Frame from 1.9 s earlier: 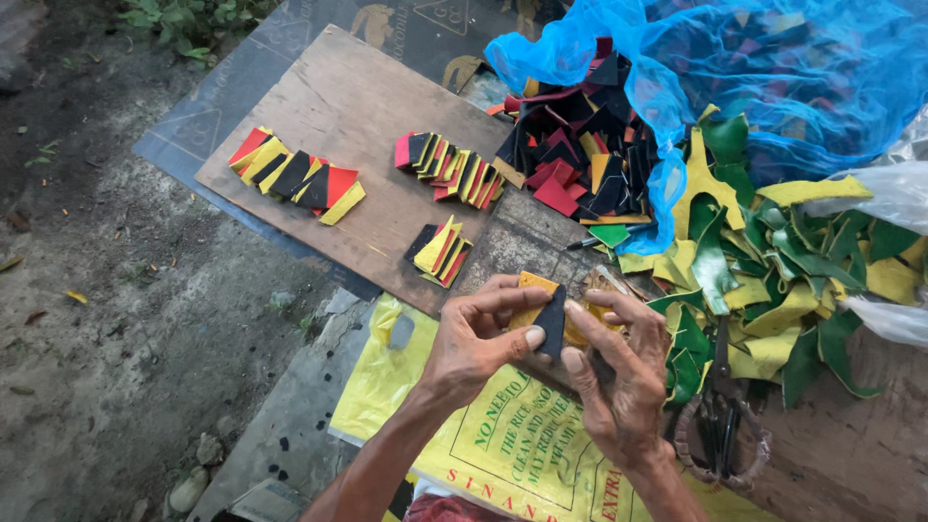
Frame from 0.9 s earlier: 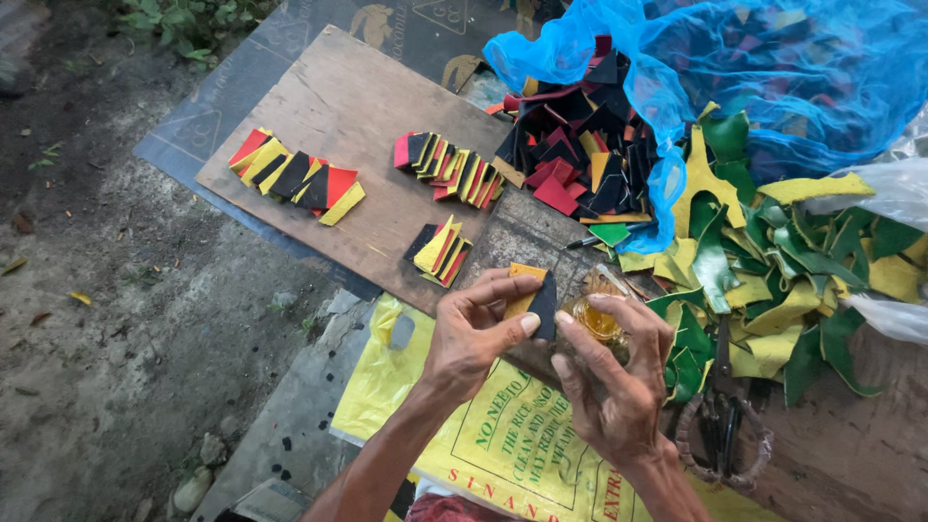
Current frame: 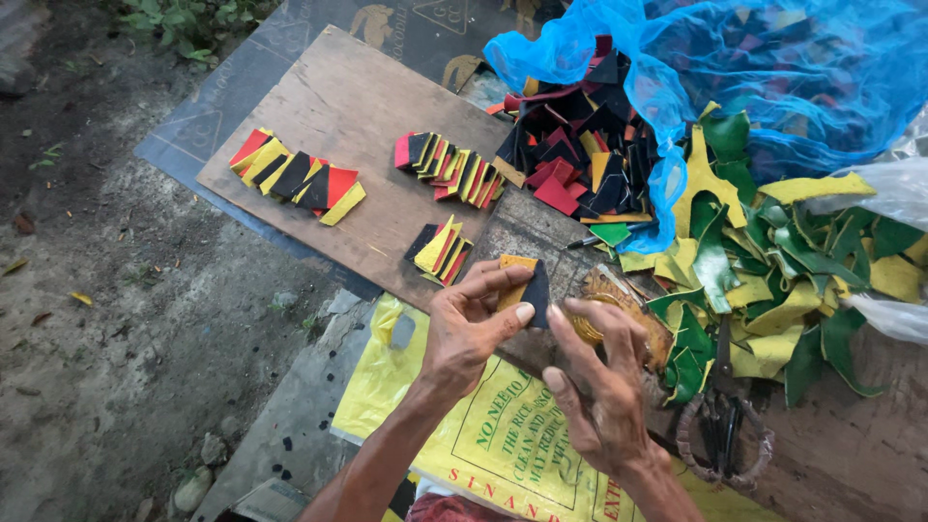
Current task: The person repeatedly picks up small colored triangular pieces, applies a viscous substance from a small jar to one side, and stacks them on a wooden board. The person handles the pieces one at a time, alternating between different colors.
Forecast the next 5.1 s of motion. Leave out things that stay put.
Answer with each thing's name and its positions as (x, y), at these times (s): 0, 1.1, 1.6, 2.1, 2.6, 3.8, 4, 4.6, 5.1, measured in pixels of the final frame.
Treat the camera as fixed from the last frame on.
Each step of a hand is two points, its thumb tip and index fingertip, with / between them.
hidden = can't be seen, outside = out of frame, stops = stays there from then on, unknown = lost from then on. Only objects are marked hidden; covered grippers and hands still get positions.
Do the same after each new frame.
orange and black leather piece: (525, 290) (427, 236) (428, 234) (419, 239) stops
green leather strip with yellow back: (344, 204) (344, 204) (344, 204) (344, 204) (339, 198) (417, 246) (394, 231) (344, 229) (305, 225)
left hand: (531, 313)/(529, 272) (429, 246)/(432, 226) (424, 249)/(423, 231) (379, 228)/(363, 206) (354, 218)/(341, 200) (421, 260)/(422, 256) (406, 243)/(401, 238) (366, 235)/(357, 218) (333, 231)/(306, 208)
right hand: (551, 371)/(554, 318) (631, 348)/(602, 334) (636, 356)/(596, 318) (645, 355)/(608, 334) (621, 361)/(606, 335) (622, 328)/(659, 272) (623, 332)/(655, 277) (620, 335)/(651, 279) (616, 335)/(644, 280)

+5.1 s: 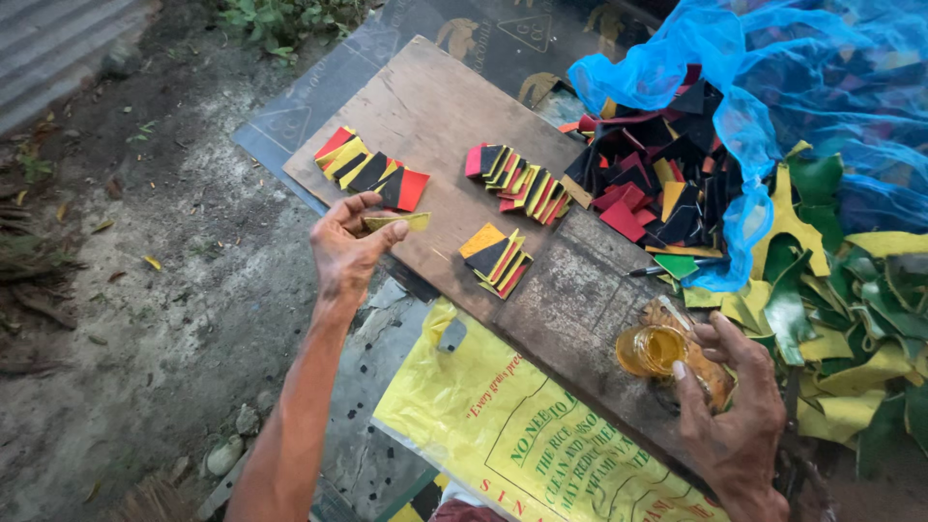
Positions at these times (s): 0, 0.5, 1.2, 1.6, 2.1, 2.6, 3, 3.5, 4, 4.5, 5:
green leather strip with yellow back: (397, 222) (388, 189) (377, 178) (367, 164) (512, 339) (574, 333) (602, 335) (593, 337) (570, 338) (557, 344) (552, 356)
red and black leather piece: (402, 188) (402, 188) (402, 188) (402, 188) (402, 188) (402, 188) (406, 185) (413, 186) (433, 225) stops
left hand: (401, 228)/(378, 202) (379, 197)/(378, 184) (367, 170)/(357, 152) (359, 155)/(354, 133) (506, 352)/(513, 292) (400, 204)/(382, 176) (404, 201)/(391, 177) (407, 198)/(398, 186) (422, 234)/(414, 210) (423, 239)/(413, 215) (420, 251)/(415, 219)
right hand: (680, 368)/(719, 316) (683, 366)/(725, 315) (686, 370)/(728, 315) (689, 367)/(727, 314) (527, 353)/(559, 282) (589, 359)/(626, 306) (615, 362)/(655, 310) (610, 364)/(645, 313) (595, 359)/(627, 305) (582, 361)/(613, 305) (582, 363)/(613, 307)

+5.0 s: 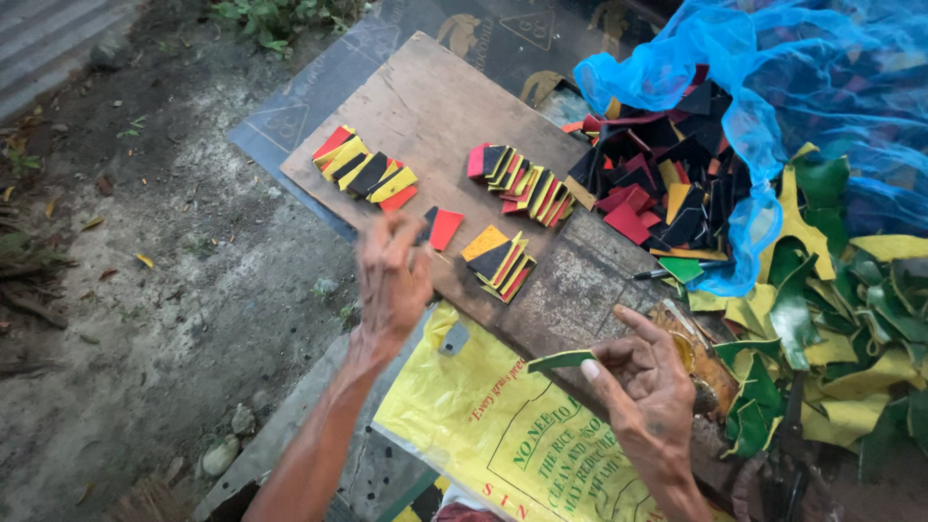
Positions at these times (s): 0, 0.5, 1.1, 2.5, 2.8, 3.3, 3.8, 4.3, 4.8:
green leather strip with yellow back: (561, 360) (549, 375) (566, 355) (598, 296) (609, 296) (580, 287) (577, 296) (586, 291) (595, 334)
red and black leather piece: (436, 228) (436, 228) (436, 228) (428, 218) (497, 310) (564, 325) (574, 327) (580, 332) (591, 365)
left hand: (424, 250)/(420, 218) (534, 346)/(543, 360) (556, 376)/(563, 333) (429, 229)/(412, 217) (488, 311)/(491, 295) (556, 320)/(530, 275) (560, 320)/(544, 285) (563, 319)/(553, 291) (591, 331)/(592, 318)
right hand: (589, 365)/(621, 309) (577, 368)/(609, 307) (587, 381)/(607, 330) (619, 317)/(643, 266) (626, 308)/(647, 260) (604, 287)/(607, 238) (599, 296)/(603, 244) (607, 296)/(614, 246) (610, 333)/(611, 286)

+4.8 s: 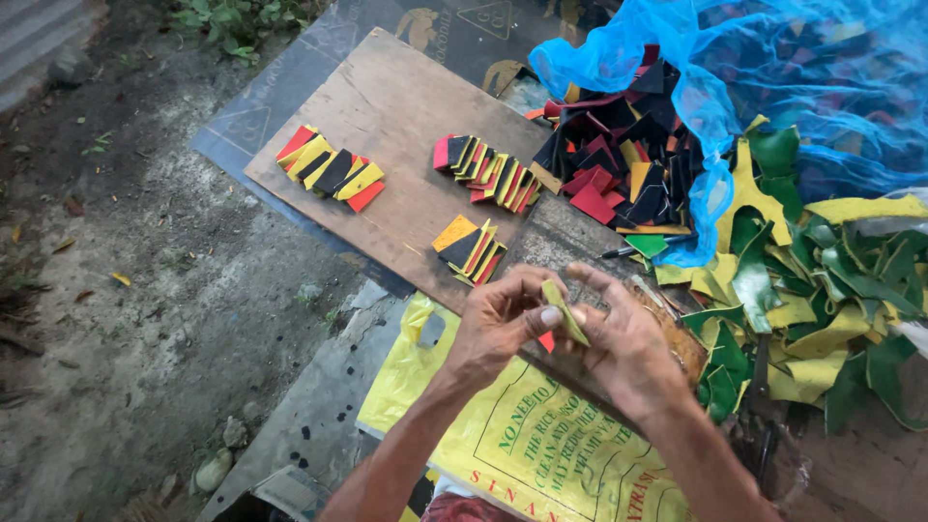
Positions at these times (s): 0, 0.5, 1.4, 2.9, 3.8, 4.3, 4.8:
green leather strip with yellow back: (563, 312) (582, 319) (559, 299) (582, 316) (589, 311) (595, 325) (585, 310)
red and black leather piece: (545, 338) (566, 308) stops
left hand: (558, 309)/(559, 296) (573, 342)/(574, 292) (551, 321)/(547, 276) (568, 337)/(569, 289) (576, 334)/(577, 284) (577, 347)/(583, 292) (572, 335)/(574, 283)
right hand: (577, 310)/(577, 264) (599, 332)/(605, 280) (584, 370)/(582, 339) (670, 349)/(651, 324) (617, 367)/(599, 344) (607, 354)/(599, 309) (613, 372)/(591, 338)

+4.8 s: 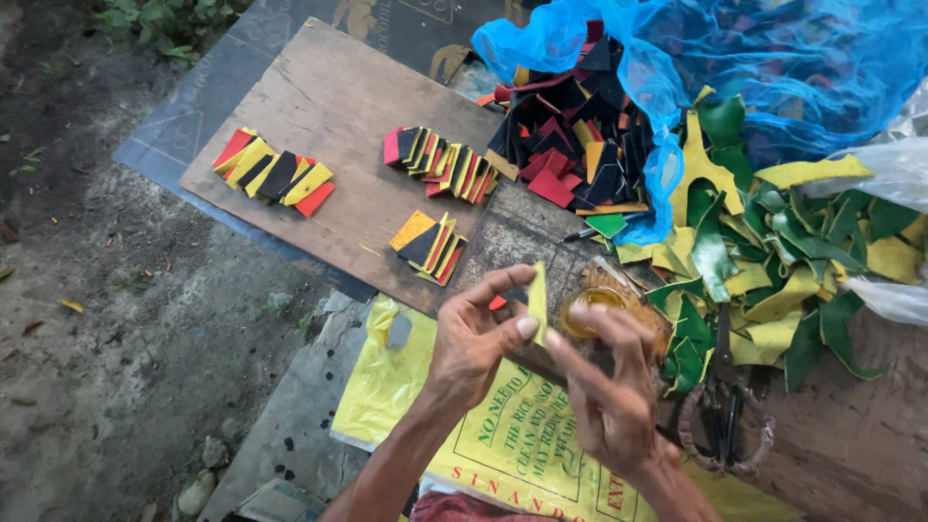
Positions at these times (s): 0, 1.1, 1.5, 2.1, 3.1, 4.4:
green leather strip with yellow back: (538, 303) (524, 317) (427, 228) stops
red and black leather piece: (500, 300) (500, 300) (500, 300) (500, 300) (540, 316) (542, 305)
left hand: (533, 328)/(533, 276) (505, 335)/(520, 288) (418, 243)/(431, 216) (434, 241)/(432, 216) (529, 351)/(539, 293) (550, 338)/(550, 281)
right hand: (575, 361)/(550, 330) (607, 329)/(578, 301) (642, 342)/(613, 321) (629, 342)/(604, 324) (603, 335)/(632, 289) (573, 352)/(575, 311)

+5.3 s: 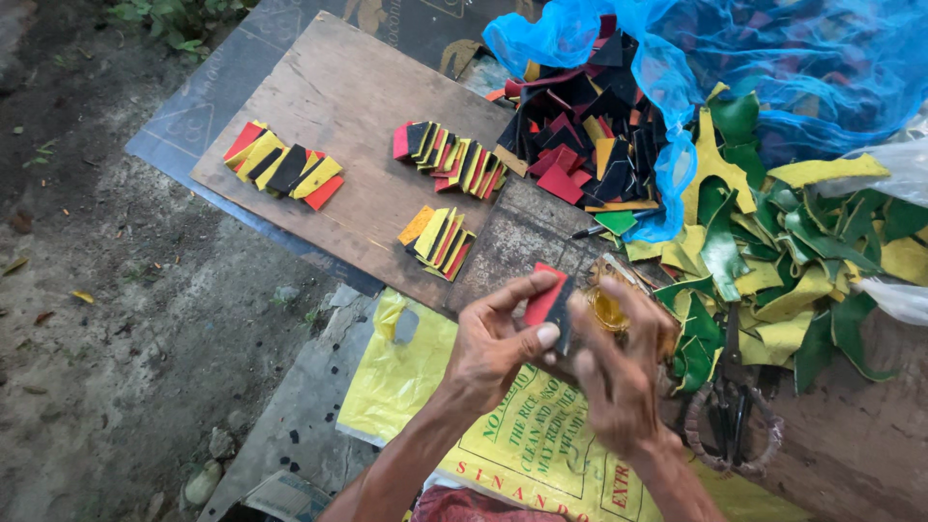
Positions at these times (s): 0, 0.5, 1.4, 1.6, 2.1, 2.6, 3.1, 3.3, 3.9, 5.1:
red and black leather piece: (551, 303) (484, 248) (421, 224) (413, 230) stops
yellow leather strip with dark spot: (316, 177) (316, 177) (316, 177) (316, 177) (316, 177) (322, 185) (401, 237) (440, 281) (543, 311) (540, 304)
left hand: (551, 335)/(552, 281) (500, 289)/(490, 248) (414, 223)/(407, 206) (396, 235)/(392, 219) (323, 202)/(307, 182) (328, 199)/(318, 187) (403, 245)/(397, 226) (451, 280)/(450, 245) (539, 335)/(542, 290) (533, 324)/(538, 282)
right hand: (582, 351)/(577, 303) (590, 389)/(558, 360) (648, 349)/(610, 308) (635, 347)/(606, 303) (659, 346)/(626, 325) (623, 345)/(613, 327) (609, 340)/(612, 318) (600, 345)/(622, 276) (559, 351)/(573, 283) (553, 370)/(556, 339)

